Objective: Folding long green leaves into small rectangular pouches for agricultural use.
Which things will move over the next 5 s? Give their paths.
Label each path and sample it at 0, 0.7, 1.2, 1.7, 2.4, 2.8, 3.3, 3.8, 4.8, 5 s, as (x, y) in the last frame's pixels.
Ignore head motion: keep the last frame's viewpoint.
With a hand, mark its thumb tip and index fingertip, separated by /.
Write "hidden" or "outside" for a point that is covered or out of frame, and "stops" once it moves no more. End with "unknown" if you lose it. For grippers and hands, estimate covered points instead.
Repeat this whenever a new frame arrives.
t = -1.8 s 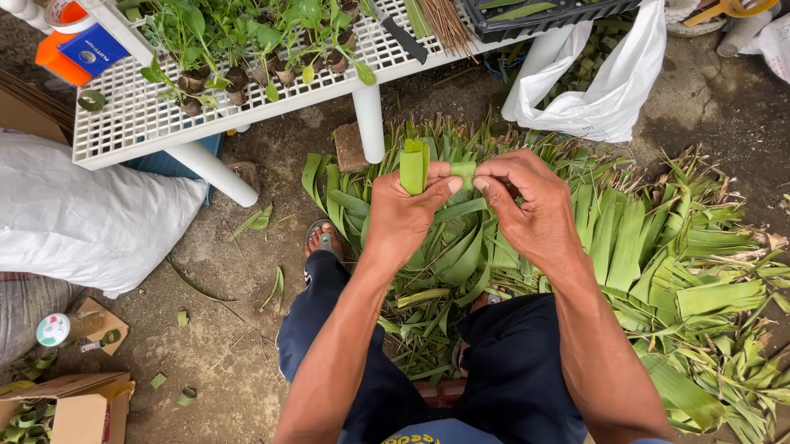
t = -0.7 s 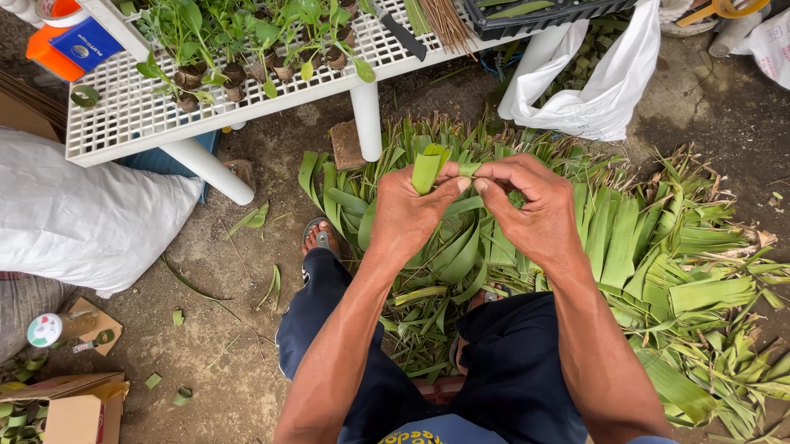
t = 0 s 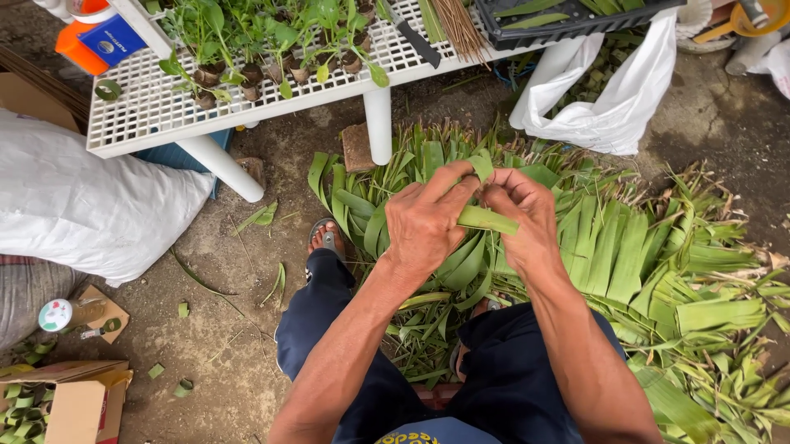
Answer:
small folded leaf pouch: (481, 164) (468, 127) (507, 152) hidden hidden hidden hidden hidden hidden hidden
green leaf strip: (486, 220) (464, 170) (495, 214) outside (436, 158) (442, 196) (489, 185) (512, 183) (488, 200) (491, 197)
yellow-green leaf strip: (486, 220) (464, 170) (495, 214) outside (434, 165) (435, 165) (452, 190) (447, 177) (446, 183) (455, 173)
short thin stick: hidden (479, 196) (493, 192) (505, 189) hidden hidden hidden hidden hidden hidden
left hand: (456, 194)/(477, 187) (461, 146)/(467, 148) (490, 175)/(498, 169) outside (456, 178)/(464, 169) (449, 179)/(469, 188) (481, 199)/(486, 204) (480, 187)/(488, 180) (483, 188)/(491, 179) (489, 205)/(483, 191)
right hand: (481, 187)/(474, 183) (470, 150)/(470, 148) (529, 146)/(524, 143) (518, 164)/(514, 155) (449, 155)/(450, 140) (463, 160)/(469, 157) (518, 176)/(527, 140) (516, 180)/(520, 165) (495, 194)/(494, 186) (500, 193)/(499, 186)

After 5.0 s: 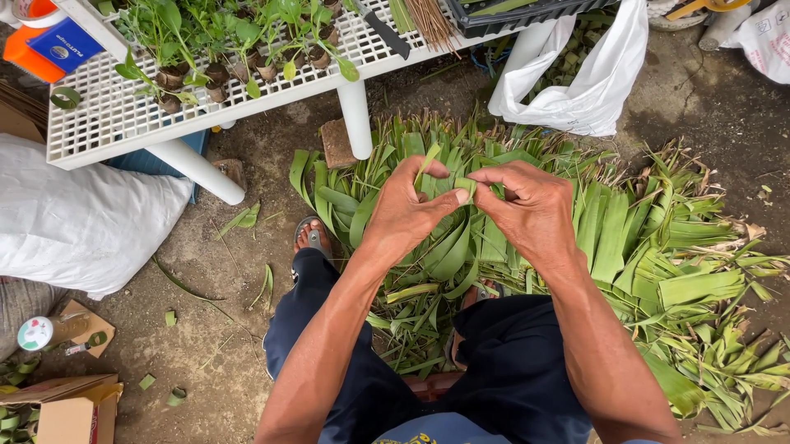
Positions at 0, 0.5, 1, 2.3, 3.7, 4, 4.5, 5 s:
green leaf strip: (464, 189) (455, 175) (446, 160) (458, 163) (459, 197) (455, 196) (451, 189) (453, 189)
yellow-green leaf strip: (427, 166) (401, 167) (403, 180) (422, 185) (421, 185) (418, 186) (404, 175) (417, 183)
left hand: (463, 197)/(457, 183) (450, 185)/(447, 173) (445, 176)/(435, 155) (437, 186)/(451, 157) (440, 201)/(449, 198) (431, 203)/(444, 200) (437, 197)/(444, 187) (435, 197)/(448, 190)
right hand: (474, 184)/(471, 178) (480, 173)/(468, 153) (463, 188)/(465, 168) (473, 180)/(479, 147) (470, 199)/(474, 171) (466, 199)/(473, 179) (462, 195)/(474, 165) (460, 197)/(473, 177)

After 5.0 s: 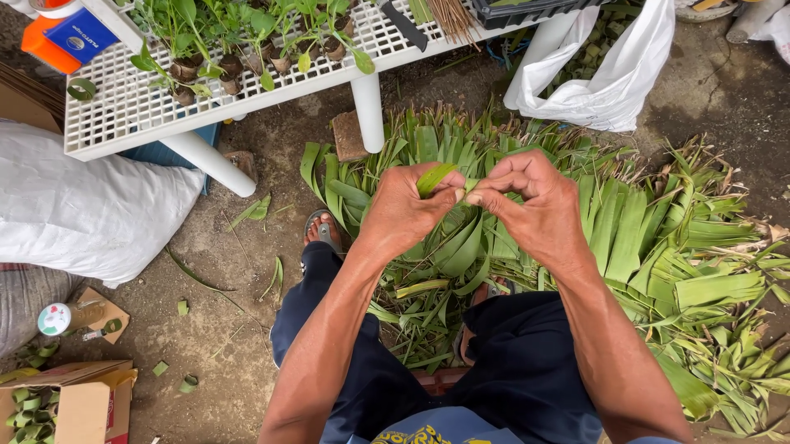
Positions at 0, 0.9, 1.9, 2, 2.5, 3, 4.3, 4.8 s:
green leaf strip: (470, 186) (470, 158) hidden hidden hidden hidden hidden hidden
yellow-green leaf strip: (433, 179) (465, 203) (320, 96) (325, 105) (391, 123) (418, 139) (498, 203) (473, 176)
left hand: (451, 194)/(465, 187) (460, 179)/(470, 174) (317, 80)/(340, 64) (322, 95)/(340, 76) (399, 123)/(399, 108) (430, 135)/(428, 138) (491, 221)/(491, 218) (456, 176)/(445, 125)
right hand: (478, 194)/(492, 175) (480, 178)/(503, 146) (575, 326)/(596, 327) (582, 355)/(599, 356) outside unknown

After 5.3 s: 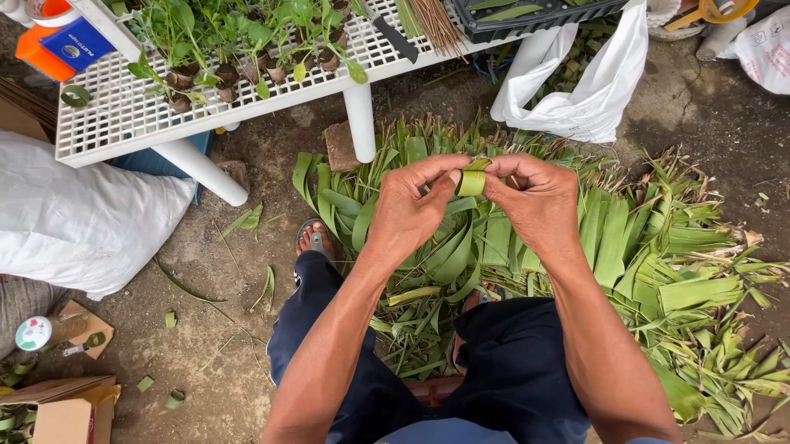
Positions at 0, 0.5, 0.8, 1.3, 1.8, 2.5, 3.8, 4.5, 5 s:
yellow-green leaf strip: (472, 181) (469, 179) (460, 166) (461, 157) (468, 153) (472, 162) (469, 167) (469, 152) (481, 155)
left hand: (453, 177)/(471, 159) (470, 188)/(464, 181) (459, 173)/(461, 162) (452, 167)/(454, 149) (453, 170)/(460, 148) (452, 175)/(472, 158) (455, 177)/(467, 171) (466, 174)/(471, 169) (446, 164)/(471, 169)
right hand: (472, 176)/(483, 166) (479, 171)/(479, 167) (489, 169)/(479, 150) (463, 185)/(469, 174) (472, 174)/(470, 167) (477, 175)/(483, 170) (480, 170)/(473, 173) (469, 171)/(462, 162) (491, 152)/(480, 150)

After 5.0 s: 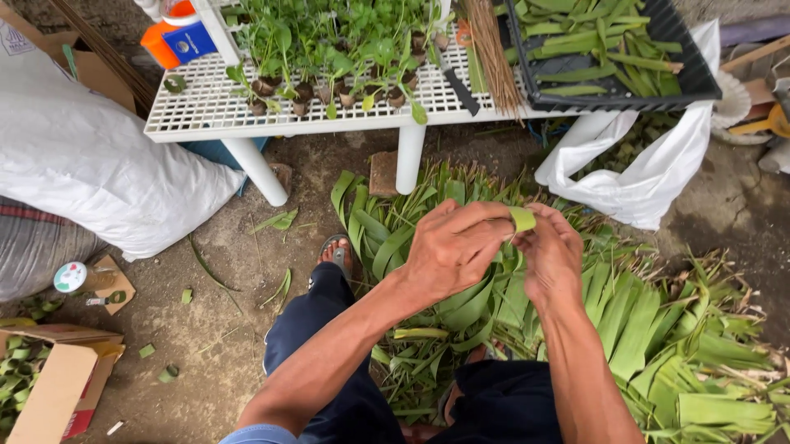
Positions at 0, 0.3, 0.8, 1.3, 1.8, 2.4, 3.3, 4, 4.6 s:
yellow-green leaf strip: (521, 218) outside hidden hidden hidden hidden hidden hidden hidden
long thin stick: hidden hidden hidden hidden hidden outside (576, 69) outside hidden
left hand: (488, 220)/(510, 230) (365, 29)/(373, 25) (374, 57)/(376, 34) (374, 87)/(383, 78) (365, 87)/(363, 71) (442, 109)/(451, 101) (459, 165)/(469, 164) (408, 120)/(408, 106) (373, 142)/(369, 140)
right hand: (530, 217)/(520, 213) (543, 229)/(539, 217) (520, 236)/(534, 204) (480, 85)/(479, 87) (497, 53)/(488, 65) (462, 33)/(463, 28) (570, 81)/(559, 77) outside outside

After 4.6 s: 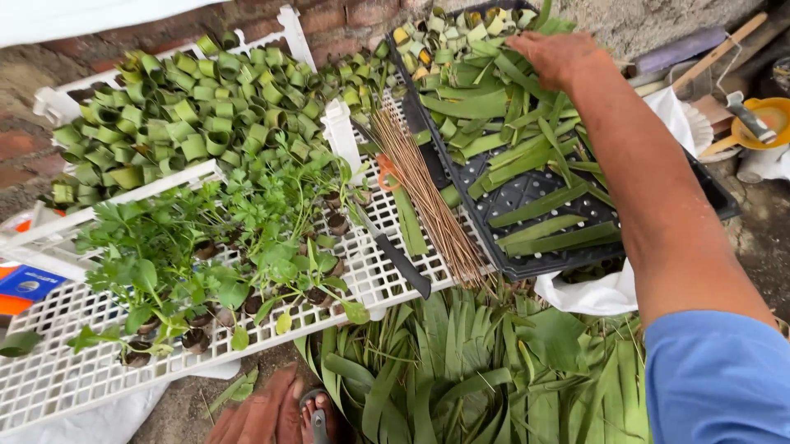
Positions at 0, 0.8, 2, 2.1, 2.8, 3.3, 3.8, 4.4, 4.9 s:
long thin stick: hidden hidden hidden hidden hidden outside hidden hidden (589, 440)
bunch of green leaf strips: (525, 74) hidden (511, 67) (510, 58) (588, 15) outside outside (410, 428) outside
left hand: (298, 384)/(296, 367) (330, 403)/(326, 373) (356, 383)/(347, 362) (366, 391)/(355, 359) (479, 409)/(485, 419) outside (400, 428)/(442, 387) outside/(447, 391) outside/(484, 440)
right hand: (564, 64)/(507, 39) (541, 74)/(555, 77) (529, 90)/(529, 92) (526, 68)/(536, 76) (577, 30)/(581, 35) outside (574, 303)/(542, 291) (571, 352)/(547, 311) outside/(555, 440)

